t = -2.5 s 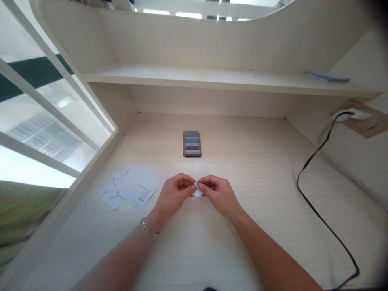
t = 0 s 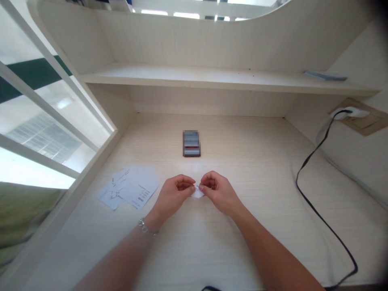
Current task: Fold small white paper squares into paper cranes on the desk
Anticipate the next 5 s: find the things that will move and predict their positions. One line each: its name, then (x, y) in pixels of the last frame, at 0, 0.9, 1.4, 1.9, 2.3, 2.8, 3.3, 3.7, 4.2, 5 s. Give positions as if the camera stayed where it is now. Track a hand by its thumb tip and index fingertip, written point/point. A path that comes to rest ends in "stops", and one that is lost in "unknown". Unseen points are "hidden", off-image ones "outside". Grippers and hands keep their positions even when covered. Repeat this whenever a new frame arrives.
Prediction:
small folded white paper: (197, 192) (197, 193) (197, 192) (198, 188) (195, 178) (197, 183) (197, 192) (197, 194) (197, 191) (196, 190)
left hand: (195, 189)/(196, 184) (195, 190)/(194, 185) (196, 189)/(196, 185) (195, 188)/(195, 182) (193, 183)/(193, 177) (191, 183)/(190, 176) (197, 189)/(198, 187) (196, 190)/(197, 189) (196, 189)/(195, 184) (195, 189)/(192, 183)
right hand: (200, 188)/(202, 184) (202, 191)/(200, 185) (203, 189)/(202, 183) (204, 183)/(202, 179) (198, 184)/(193, 177) (201, 182)/(198, 181) (199, 188)/(197, 187) (199, 190)/(197, 187) (200, 188)/(197, 187) (199, 189)/(200, 185)

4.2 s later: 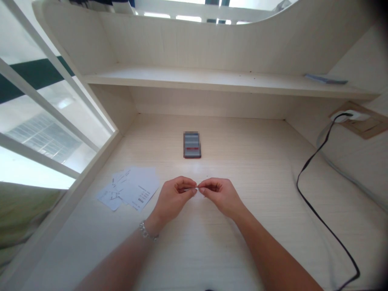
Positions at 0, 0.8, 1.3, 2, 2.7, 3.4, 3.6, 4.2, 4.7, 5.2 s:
small folded white paper: (198, 192) (197, 191) (197, 193) (197, 197) (198, 196) (199, 184) (197, 183) (196, 181) (197, 186) (198, 193)
left hand: (197, 190)/(196, 185) (196, 190)/(193, 184) (196, 191)/(195, 187) (193, 193)/(197, 189) (196, 188)/(195, 179) (195, 182)/(194, 183) (195, 183)/(195, 182) (195, 185)/(195, 178) (199, 188)/(199, 184) (198, 189)/(198, 188)
right hand: (201, 190)/(198, 188) (200, 190)/(201, 186) (201, 192)/(198, 194) (202, 193)/(199, 195) (200, 192)/(200, 196) (197, 190)/(195, 188) (201, 185)/(200, 178) (202, 184)/(199, 180) (199, 187)/(197, 184) (200, 189)/(198, 186)

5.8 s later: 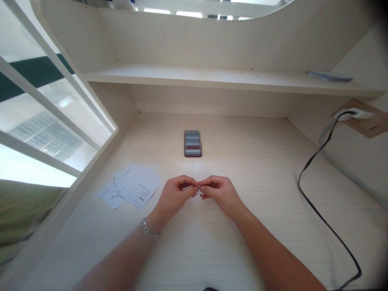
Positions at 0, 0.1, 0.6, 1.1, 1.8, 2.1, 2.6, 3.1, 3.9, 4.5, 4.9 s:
small folded white paper: (199, 192) (199, 193) (200, 192) (197, 190) (196, 192) (196, 193) (197, 194) (198, 193) (198, 180) (199, 181) (198, 187)
left hand: (198, 189)/(198, 187) (198, 189)/(199, 187) (198, 190)/(199, 189) (196, 187)/(198, 184) (196, 189)/(197, 185) (193, 190)/(197, 186) (197, 193)/(198, 189) (196, 189)/(195, 185) (190, 179)/(189, 175) (195, 184)/(196, 178) (196, 186)/(198, 184)
right hand: (199, 189)/(198, 186) (199, 189)/(199, 186) (200, 186)/(200, 186) (201, 186)/(200, 184) (200, 189)/(200, 185) (201, 189)/(201, 185) (201, 193)/(200, 190) (202, 192)/(200, 185) (212, 177)/(210, 175) (203, 180)/(199, 179) (200, 185)/(197, 182)

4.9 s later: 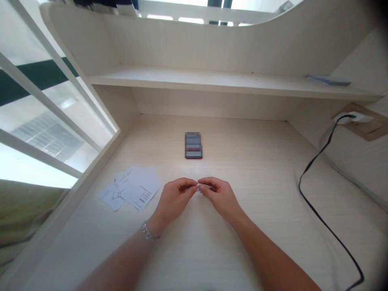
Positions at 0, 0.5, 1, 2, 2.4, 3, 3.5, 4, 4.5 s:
small folded white paper: (199, 188) (200, 194) stops
right hand: (201, 186)/(198, 183) (201, 191)/(199, 189) (200, 193)/(200, 189) (203, 190)/(197, 190) (202, 190)/(199, 194) (203, 191)/(199, 194) (204, 194)/(199, 195) (207, 195)/(200, 196) (203, 193)/(201, 196)

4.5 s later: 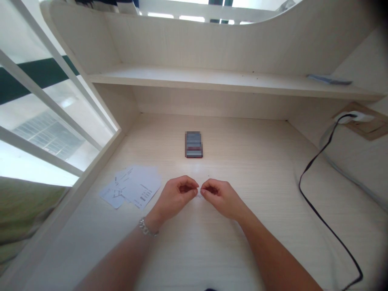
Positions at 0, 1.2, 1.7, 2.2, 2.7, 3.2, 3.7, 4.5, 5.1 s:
small folded white paper: (199, 193) (197, 183) (196, 180) (197, 180) (199, 180) (199, 180) (199, 179) (200, 176) (200, 181)
left hand: (198, 191)/(199, 189) (198, 187)/(194, 177) (197, 185)/(194, 174) (196, 186)/(195, 171) (197, 187)/(197, 174) (197, 185)/(197, 182) (197, 186)/(199, 184) (197, 187)/(202, 180) (200, 186)/(201, 180)
right hand: (204, 193)/(201, 195) (203, 186)/(202, 188) (204, 183)/(201, 181) (205, 185)/(202, 185) (202, 185)/(200, 185) (202, 184)/(201, 183) (202, 185)/(199, 182) (202, 182)/(201, 177) (208, 178)/(206, 178)

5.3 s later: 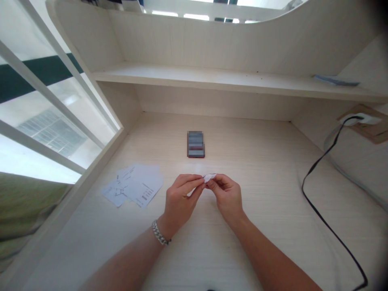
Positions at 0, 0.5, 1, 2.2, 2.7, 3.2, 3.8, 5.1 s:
small folded white paper: (204, 180) (204, 180) (202, 182) (201, 187) (202, 188) (203, 192) (205, 196) (205, 196)
left hand: (203, 187)/(207, 181) (201, 185)/(204, 182) (201, 184)/(198, 177) (202, 185)/(196, 177) (202, 186)/(197, 177) (204, 187)/(196, 178) (207, 193)/(201, 182) (207, 195)/(204, 184)
right hand: (208, 181)/(207, 179) (206, 182)/(204, 181) (204, 184)/(203, 184) (202, 187)/(198, 184) (203, 186)/(203, 185) (204, 182)/(203, 185) (207, 182)/(205, 183) (205, 189)/(210, 181)

